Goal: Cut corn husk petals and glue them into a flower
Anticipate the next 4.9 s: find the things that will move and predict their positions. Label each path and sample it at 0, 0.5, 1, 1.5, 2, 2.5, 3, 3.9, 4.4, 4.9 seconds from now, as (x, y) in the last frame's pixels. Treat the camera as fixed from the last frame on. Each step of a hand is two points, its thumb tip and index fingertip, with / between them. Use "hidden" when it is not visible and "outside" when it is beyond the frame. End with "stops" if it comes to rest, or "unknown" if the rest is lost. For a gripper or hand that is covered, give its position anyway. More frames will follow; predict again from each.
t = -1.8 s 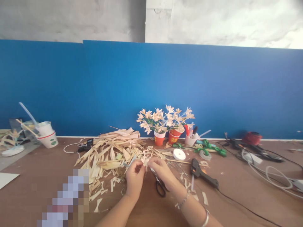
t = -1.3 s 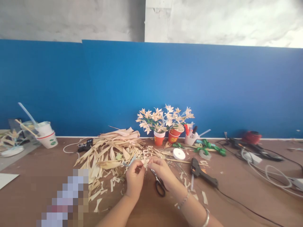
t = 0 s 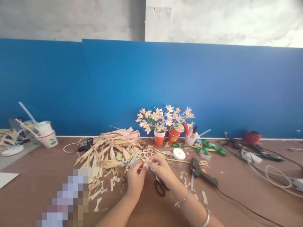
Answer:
left hand: (144, 166)/(147, 164) (145, 166)/(147, 162) (149, 168)/(153, 167) (151, 168)/(150, 166) (150, 169)/(151, 169) (146, 165)/(147, 167) (143, 165)/(145, 165) (144, 165)/(145, 165) (146, 167)/(147, 166) (148, 166)/(148, 164)

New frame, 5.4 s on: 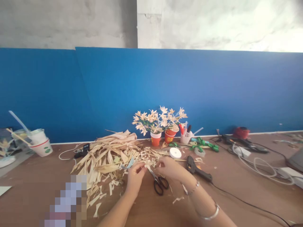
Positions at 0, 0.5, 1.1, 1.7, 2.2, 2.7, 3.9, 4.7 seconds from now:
black-handled scissors: (156, 179) (155, 180) (159, 173) (154, 174) (155, 181) (153, 190) (152, 189) (152, 181)
small corn husk flower: (147, 164) (143, 163) (138, 161) (142, 164) (141, 163) (147, 165) (136, 165) hidden
right hand: (159, 169)/(156, 170) (165, 185)/(160, 179) (164, 177)/(159, 173) (160, 177)/(153, 171) (161, 184)/(158, 183) (161, 197)/(155, 188) (158, 187)/(158, 188) (157, 188)/(150, 181)

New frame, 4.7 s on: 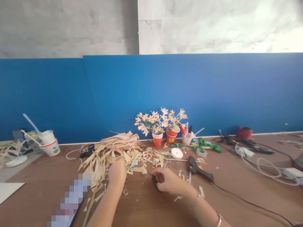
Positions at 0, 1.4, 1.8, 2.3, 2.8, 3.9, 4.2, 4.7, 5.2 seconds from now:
black-handled scissors: (153, 178) (157, 165) (157, 167) (149, 175) (149, 175) (151, 176) (162, 161) (159, 162) (158, 163)
wide piece of dried corn husk: hidden (152, 177) (133, 161) (134, 160) (134, 160) (133, 160) (133, 160) (148, 168) (142, 165)
left hand: (119, 164)/(124, 160) (149, 164)/(150, 164) (134, 157)/(134, 161) (135, 159)/(136, 166) (135, 157)/(134, 162) (135, 156)/(131, 166) (137, 157)/(135, 164) (153, 166)/(151, 169) (145, 159)/(143, 165)
right hand: (159, 187)/(152, 180) (152, 175)/(154, 166) (152, 171)/(154, 170) (143, 181)/(146, 179) (142, 179)/(146, 180) (147, 181)/(150, 184) (156, 168)/(158, 164) (152, 169)/(156, 165) (151, 169)/(155, 166)

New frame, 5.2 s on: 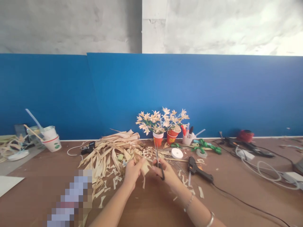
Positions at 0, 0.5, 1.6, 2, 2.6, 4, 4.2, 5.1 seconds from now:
black-handled scissors: (158, 163) (149, 174) (149, 174) (149, 174) (151, 176) (152, 179) (153, 180) (154, 182)
left hand: (145, 158)/(143, 164) (139, 154)/(137, 165) (138, 154)/(137, 165) (138, 154)/(136, 166) (138, 153)/(137, 164) (140, 157)/(137, 166) stops
right hand: (151, 168)/(155, 165) (144, 181)/(147, 181) (144, 179)/(147, 180) (145, 179)/(148, 181) (147, 180)/(151, 182) (149, 187)/(154, 186) (150, 188)/(153, 188) (150, 191)/(153, 189)

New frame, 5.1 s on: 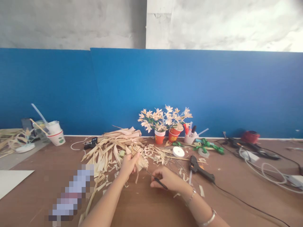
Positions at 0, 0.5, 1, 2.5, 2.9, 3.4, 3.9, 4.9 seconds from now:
black-handled scissors: (155, 178) (155, 177) (154, 174) (157, 173) (160, 175) (157, 181) (153, 186) (153, 171)
left hand: (140, 152)/(138, 161) (139, 152)/(136, 161) (137, 150)/(138, 158) (138, 151)/(138, 157) (134, 150)/(135, 159) (134, 150)/(133, 158) (138, 151)/(135, 156) (141, 152)/(141, 159)
right hand: (150, 187)/(154, 185) (150, 184)/(154, 184) (149, 182)/(153, 180) (151, 178)/(155, 178) (157, 180)/(162, 182) (154, 189)/(158, 190) (152, 194)/(155, 195) (149, 176)/(153, 177)

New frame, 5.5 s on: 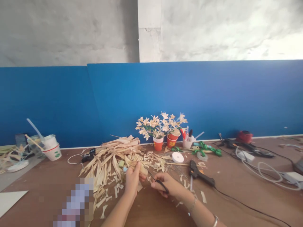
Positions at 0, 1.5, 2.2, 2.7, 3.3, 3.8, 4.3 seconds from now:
black-handled scissors: (155, 180) (158, 185) (158, 186) (159, 186) (158, 185) (160, 183) (159, 182)
right hand: (151, 185)/(155, 187) (156, 194)/(160, 194) (156, 195)/(159, 196) (156, 195)/(159, 194) (156, 196)/(159, 193) (155, 190)/(159, 190) (154, 188)/(158, 188)

